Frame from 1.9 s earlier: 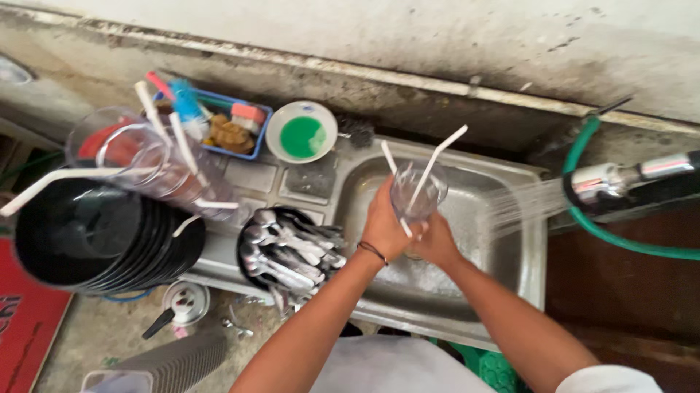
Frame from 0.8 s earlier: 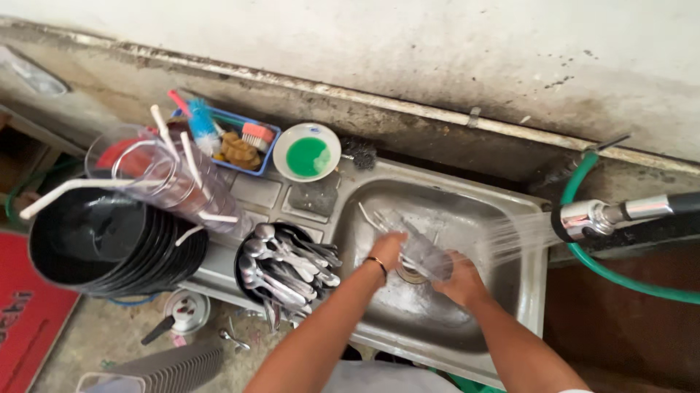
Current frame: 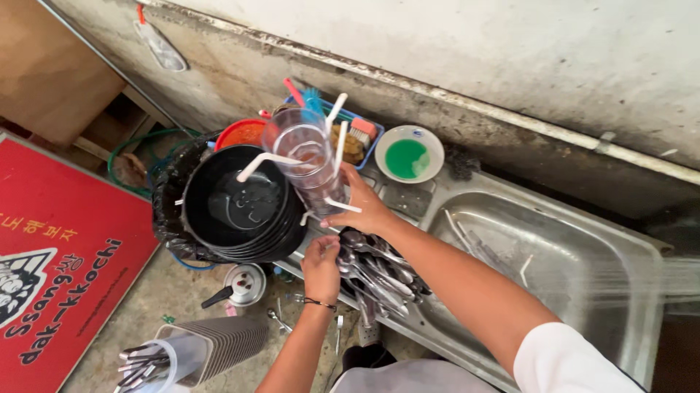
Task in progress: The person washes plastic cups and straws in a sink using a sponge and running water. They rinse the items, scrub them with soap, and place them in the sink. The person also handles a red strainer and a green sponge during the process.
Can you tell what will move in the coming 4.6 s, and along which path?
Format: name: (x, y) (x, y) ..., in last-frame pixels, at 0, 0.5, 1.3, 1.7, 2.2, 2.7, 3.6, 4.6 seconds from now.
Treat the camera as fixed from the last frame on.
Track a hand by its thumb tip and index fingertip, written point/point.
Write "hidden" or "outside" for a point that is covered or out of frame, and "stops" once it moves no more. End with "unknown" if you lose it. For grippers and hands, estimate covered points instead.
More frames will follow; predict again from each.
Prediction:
stack of clear plastic cups with straws: (312, 166) (324, 166) (574, 233) (538, 283) (504, 294) stops
short stack of clear plastic cups: (306, 138) (306, 138) (306, 138) (306, 138) (306, 138) (318, 141) (431, 125) (548, 264)
white bendy straw: (271, 158) (288, 157) (566, 204) hidden hidden hidden hidden hidden
left hand: (333, 245)/(335, 242) (342, 236)/(327, 229) (553, 258)/(518, 208) (501, 249)/(494, 245) (437, 187)/(436, 179) (335, 177)/(332, 176) (417, 171)/(400, 154) (439, 278)/(438, 272)
right hand: (323, 224)/(333, 162) (325, 218)/(338, 163) (552, 285)/(582, 239) (537, 316)/(551, 269) (490, 227)/(492, 208) (340, 164)/(355, 117) (409, 165)/(455, 118) (547, 266)/(547, 259)

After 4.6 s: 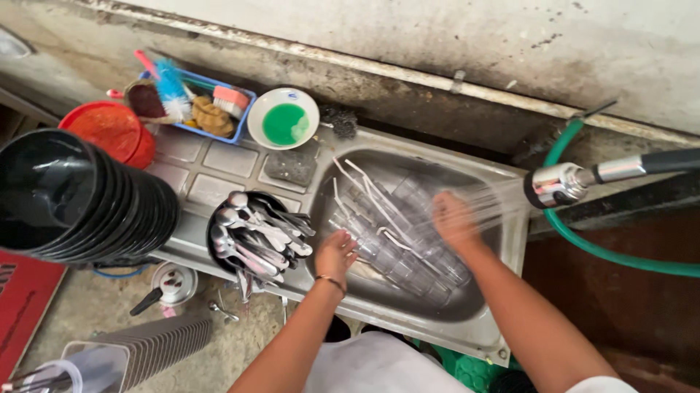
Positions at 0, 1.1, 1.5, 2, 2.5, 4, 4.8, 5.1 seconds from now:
black bowl of cutlery: (258, 237) (237, 219) (229, 200) (222, 182) stops
dark green scouring sponge: (290, 167) (290, 167) (290, 167) (290, 167) (290, 163) (317, 151) stops
left hand: (342, 237)/(342, 231) (276, 271)/(282, 264) (257, 254)/(262, 240) (248, 237)/(251, 226) (262, 244)/(268, 234) (410, 237)/(408, 221) (358, 195)/(347, 177) (358, 207)/(346, 200)
right hand: (437, 207)/(436, 201) (275, 211)/(274, 208) (272, 199)/(273, 183) (266, 185)/(267, 172) (306, 182)/(301, 160) (550, 122)/(582, 99) (506, 163)/(522, 138) (436, 222)/(440, 200)

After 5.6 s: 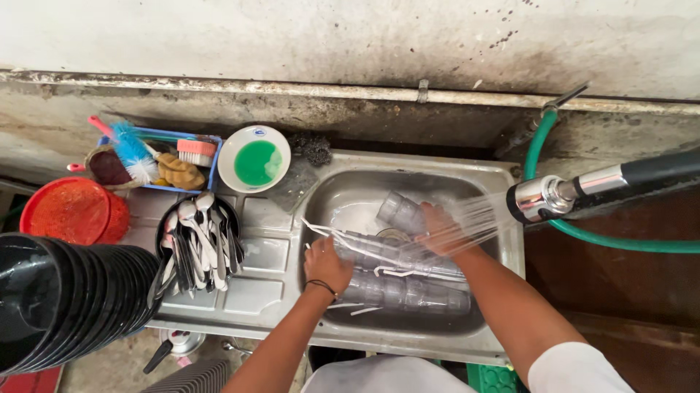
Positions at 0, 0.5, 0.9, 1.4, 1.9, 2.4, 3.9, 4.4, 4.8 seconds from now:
stack of clear plastic cups with straws: (399, 258) (399, 258) (399, 258) (399, 258) (399, 258) (399, 258) (399, 258) (398, 264) (428, 254)
short stack of clear plastic cups: (407, 216) (459, 227) (472, 247) (483, 252) (456, 231) (481, 245) (369, 205) (374, 216) (374, 216)
clear plastic cup: hidden (458, 226) (420, 200) (371, 211) (373, 214) (373, 214) hidden hidden hidden
clear plastic cup: hidden hidden (472, 245) (483, 249) (451, 227) (407, 206) hidden hidden hidden
white bendy straw: hidden hidden hidden hidden hidden hidden hidden (351, 256) (365, 215)
left hand: (350, 261)/(328, 236) (473, 255)/(450, 198) (410, 186)/(412, 193) (356, 196)/(375, 204) (461, 257)/(435, 204) (377, 185)/(398, 198) (340, 248)/(327, 241) (349, 266)/(336, 260) (414, 268)/(409, 252)
right hand: (418, 238)/(426, 206) (436, 249)/(453, 217) (454, 267)/(496, 227) (463, 273)/(506, 230) (436, 259)/(470, 218) (456, 260)/(495, 224) (386, 191)/(383, 200) (400, 243)/(399, 223) (412, 272)/(432, 222)

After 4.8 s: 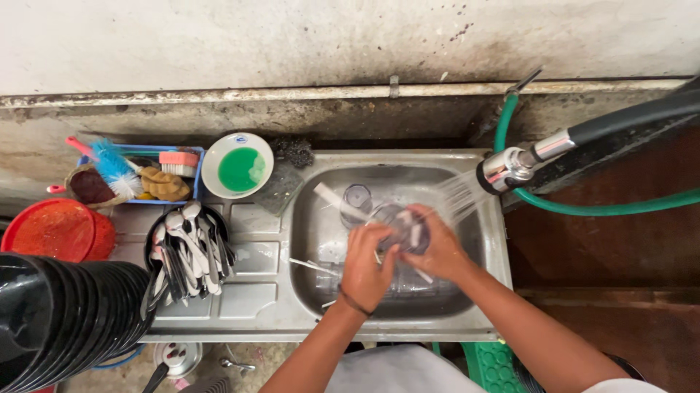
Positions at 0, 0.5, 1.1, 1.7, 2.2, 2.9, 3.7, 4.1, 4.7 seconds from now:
stack of clear plastic cups with straws: (405, 231) (453, 212) (430, 216) (432, 221) (424, 223) (409, 228) (407, 233) (369, 248) (394, 241)
clear plastic cup: hidden (444, 208) (422, 209) (425, 215) (419, 218) (403, 225) (397, 232) (343, 247) hidden
white bendy straw: (345, 205) (429, 175) (409, 174) (406, 187) (403, 187) (389, 194) (361, 226) hidden hidden
left hand: (396, 249)/(389, 234) (460, 230)/(428, 178) (431, 221)/(411, 180) (442, 246)/(409, 190) (439, 256)/(403, 190) (422, 260)/(395, 197) (236, 177)/(237, 170) (320, 254)/(310, 239) (308, 267)/(290, 241)
right hand: (395, 256)/(408, 207) (428, 239)/(458, 193) (411, 243)/(435, 185) (425, 244)/(429, 199) (412, 248)/(424, 198) (404, 260)/(412, 207) (392, 268)/(399, 213) (344, 277)/(341, 226) (334, 265)/(326, 245)

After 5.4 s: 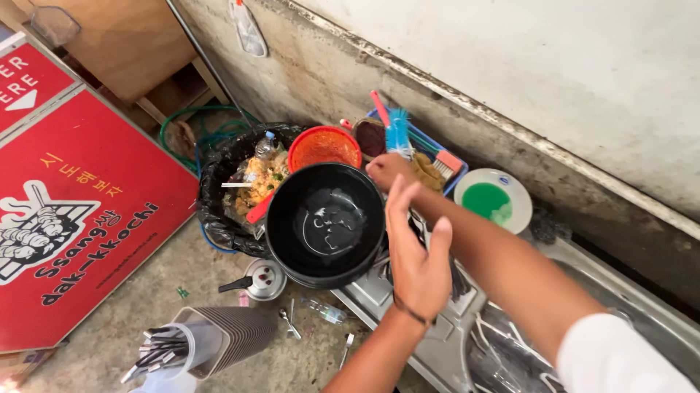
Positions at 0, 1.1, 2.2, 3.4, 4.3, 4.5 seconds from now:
stack of clear plastic cups with straws: (520, 344) (520, 344) (520, 344) (555, 360) (681, 375) (677, 365)
red strainer: (325, 151) (619, 226) (622, 261) stops
clear plastic cup: hidden hidden (510, 322) (532, 335) outside outside
left hand: (444, 220)/(415, 184) (530, 274)/(527, 264) (504, 296)/(502, 294) (523, 345)/(519, 332) outside (655, 212)/(645, 219)
right hand: (367, 166)/(370, 170) (645, 267)/(634, 270) (588, 332)/(580, 320) (530, 367)/(557, 328) outside outside

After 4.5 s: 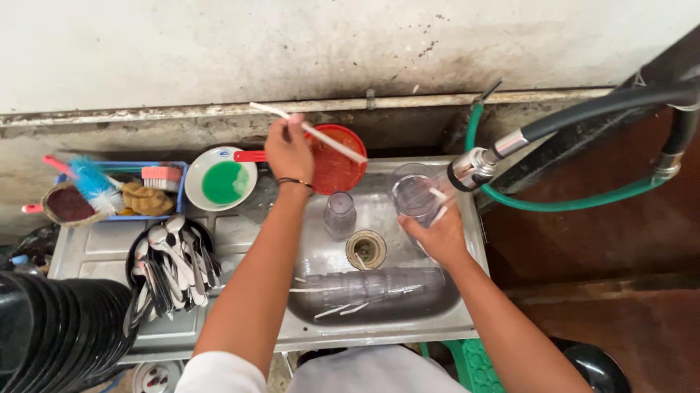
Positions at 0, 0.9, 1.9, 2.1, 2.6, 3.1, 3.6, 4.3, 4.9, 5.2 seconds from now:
stack of clear plastic cups with straws: (420, 196) (430, 207) (421, 213) (414, 218) (421, 216) (417, 216) (425, 230) (427, 227) (413, 233) (412, 226)
clear plastic cup: (416, 190) (344, 178) (317, 237) (317, 237) (317, 237) (317, 237) (317, 237) hidden hidden hidden
clear plastic cup: hidden (428, 203) (418, 211) (411, 215) (420, 214) (415, 214) (383, 220) (318, 241) stops
white bendy straw: (310, 130) (306, 153) stops
white bendy straw: hidden (409, 212) (389, 222) (380, 227) (309, 151) (317, 152) stops
left hand: (295, 119)/(301, 126) (314, 173)/(327, 160) (321, 252)/(328, 253) (398, 251)/(377, 219) (290, 130)/(301, 140) (412, 245)/(398, 186) (401, 232)/(367, 199) (294, 231)/(319, 224) (385, 259)/(371, 235) (406, 249)/(394, 205)
right hand: (399, 220)/(421, 186) (407, 222)/(424, 182) (405, 232)/(421, 191) (399, 238)/(415, 196) (402, 238)/(420, 201) (402, 242)/(434, 186) (412, 253)/(437, 200) (412, 245)/(427, 200) (398, 254)/(421, 203) (400, 245)/(422, 199)

